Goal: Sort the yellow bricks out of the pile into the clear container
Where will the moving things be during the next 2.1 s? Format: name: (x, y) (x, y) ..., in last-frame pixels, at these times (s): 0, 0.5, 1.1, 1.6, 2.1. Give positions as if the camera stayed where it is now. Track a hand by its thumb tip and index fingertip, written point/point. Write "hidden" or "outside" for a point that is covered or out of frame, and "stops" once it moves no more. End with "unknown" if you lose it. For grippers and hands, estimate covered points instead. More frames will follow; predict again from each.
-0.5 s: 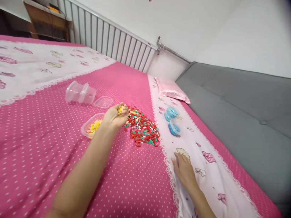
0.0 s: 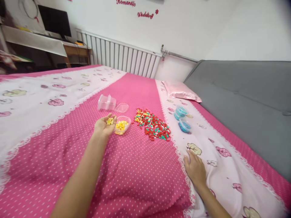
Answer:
left hand: (110, 119)/(111, 113) (112, 112)/(117, 114) (128, 131)/(129, 125) (128, 133)/(127, 130) (126, 133)/(125, 127)

